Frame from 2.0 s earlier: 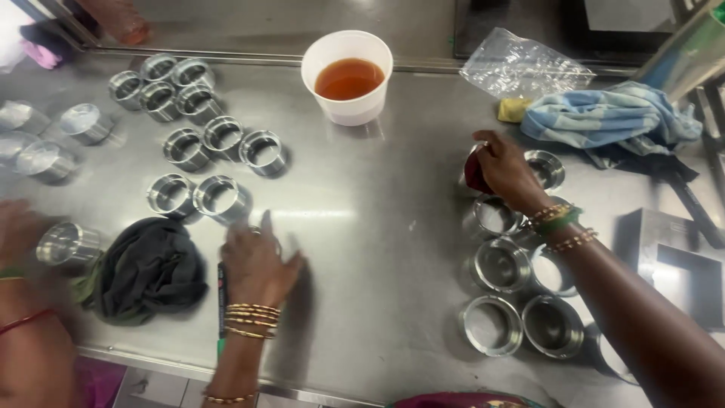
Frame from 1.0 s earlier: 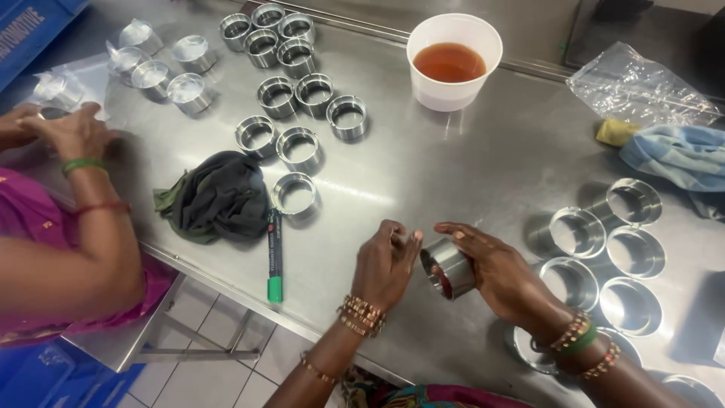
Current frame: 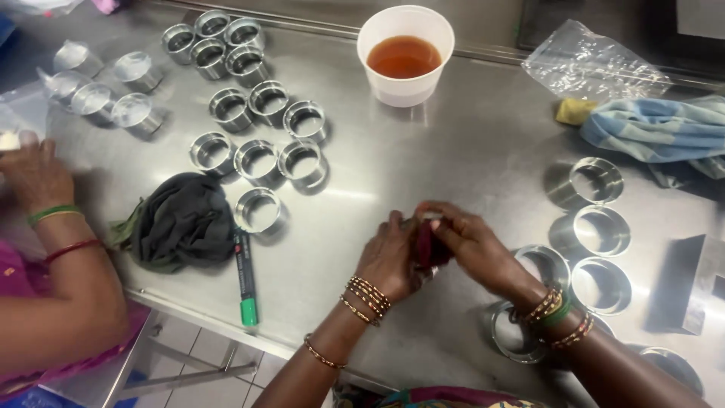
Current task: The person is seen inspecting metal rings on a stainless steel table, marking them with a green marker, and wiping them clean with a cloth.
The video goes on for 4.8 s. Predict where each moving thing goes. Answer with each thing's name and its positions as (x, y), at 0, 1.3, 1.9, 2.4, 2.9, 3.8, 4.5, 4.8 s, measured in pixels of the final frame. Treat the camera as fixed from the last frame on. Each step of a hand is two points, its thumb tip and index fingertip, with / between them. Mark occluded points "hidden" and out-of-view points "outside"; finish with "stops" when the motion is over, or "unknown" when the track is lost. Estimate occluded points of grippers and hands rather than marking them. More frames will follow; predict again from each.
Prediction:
maroon wiping cloth: (427, 243) (488, 223) (546, 188) (462, 229) (436, 275) (527, 271) (445, 261) (443, 288)
steel ring: (421, 249) (443, 224) (360, 136) stops
steel ring: (595, 182) (595, 182) (607, 182) (421, 263) (445, 265) (306, 218) (311, 227) (311, 227)
steel ring: (540, 271) (540, 271) (540, 271) (540, 271) (540, 271) (530, 264) (444, 252) (461, 276)
left hand: (430, 275)/(416, 208) (453, 249)/(430, 192) (417, 236)/(398, 190) (429, 297)/(410, 237) (439, 266)/(413, 229) (361, 253)/(346, 202) (434, 283)/(443, 238) (438, 256)/(417, 233)
right hand: (438, 221)/(423, 206) (507, 223)/(492, 200) (556, 168)/(545, 158) (467, 213)/(449, 210) (454, 230)/(427, 232) (520, 241)/(504, 233) (454, 228)/(429, 227) (464, 232)/(437, 231)

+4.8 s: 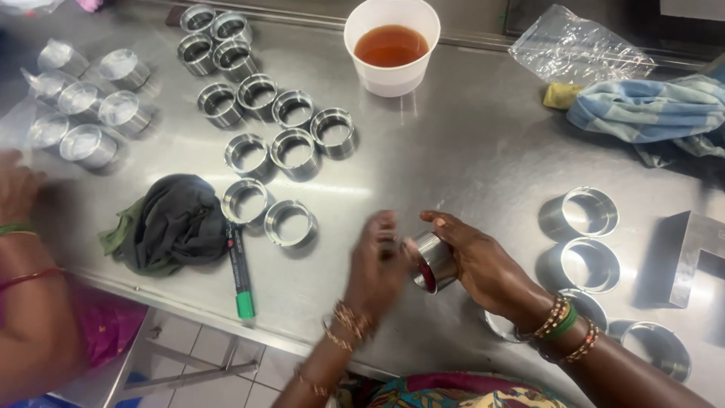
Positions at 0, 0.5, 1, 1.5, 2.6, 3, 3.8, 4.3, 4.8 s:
maroon wiping cloth: (426, 275) (421, 258) (498, 204) (550, 165) (469, 224) (440, 246) (412, 261) (544, 249) (487, 230)
steel ring: (294, 152) (294, 152) (294, 152) (272, 117) (258, 118) stops
steel ring: (333, 131) (333, 131) (333, 131) (314, 82) (283, 68) stops
steel ring: (290, 226) (290, 226) (290, 226) (244, 176) (244, 193) stops
steel ring: (434, 262) (430, 246) (353, 188) (334, 127) (310, 116) stops
steel ring: (587, 213) (587, 213) (587, 213) (587, 213) (432, 245) (423, 245) (418, 245) (302, 182) (295, 168)
steel ring: (588, 265) (588, 265) (588, 265) (588, 265) (588, 265) (588, 265) (588, 265) (557, 252) (438, 214)
steel ring: (246, 203) (246, 203) (246, 203) (203, 172) (196, 195) stops
steel ring: (247, 155) (247, 155) (247, 155) (240, 137) (233, 153) stops
steel ring: (293, 111) (293, 111) (293, 111) (274, 76) (243, 79) stops
steel ring: (257, 95) (257, 95) (257, 95) (240, 64) (204, 89) stops
steel ring: (219, 104) (219, 104) (219, 104) (206, 86) (177, 120) stops
left hand: (421, 245)/(401, 224) (444, 254)/(409, 204) (377, 213)/(361, 159) (348, 158)/(339, 110) (433, 285)/(417, 204) (421, 274)/(430, 222) (429, 247)/(407, 222) (340, 208)/(316, 158) (442, 258)/(418, 189)
right hand: (443, 220)/(420, 221) (453, 219)/(433, 219) (517, 186)/(494, 178) (577, 161)/(563, 148) (475, 209)/(462, 200) (444, 221)/(424, 215) (438, 222)/(416, 220) (552, 225)/(537, 217) (495, 210)/(479, 203)

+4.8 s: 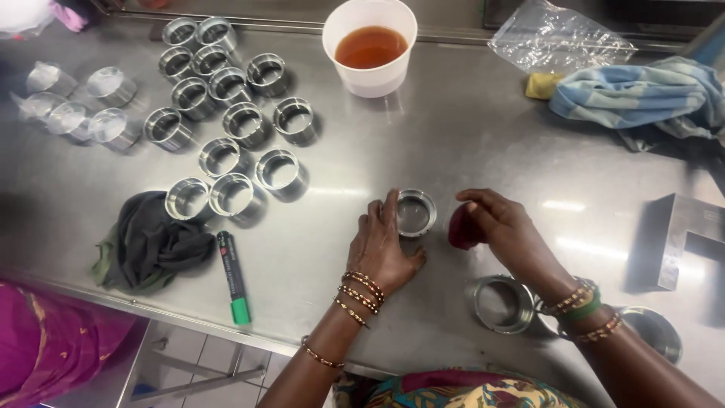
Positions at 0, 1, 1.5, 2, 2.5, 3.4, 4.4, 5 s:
maroon wiping cloth: (464, 227) (427, 265) (483, 215) (510, 209) (429, 275) (475, 241) (469, 273) hidden
steel ring: (413, 213) (435, 256) (401, 213) (316, 153) stops
steel ring: (503, 304) (503, 304) (503, 304) (505, 306) (433, 258) (402, 248) (265, 228) (265, 228)
steel ring: (565, 309) (565, 309) (565, 309) (565, 309) (565, 309) (565, 309) (453, 261) (438, 255)
left hand: (423, 256)/(396, 191) (450, 270)/(420, 219) (421, 238)/(398, 183) (484, 338)/(500, 275) (433, 282)/(426, 233) (419, 267)/(394, 222) (441, 298)/(446, 244) (452, 260)/(432, 224)
right hand: (471, 206)/(456, 200) (448, 233)/(422, 216) (499, 206)/(483, 192) (528, 193)/(506, 182) (443, 230)/(420, 227) (494, 238)/(482, 213) (473, 242)/(448, 241) (465, 237)/(448, 219)

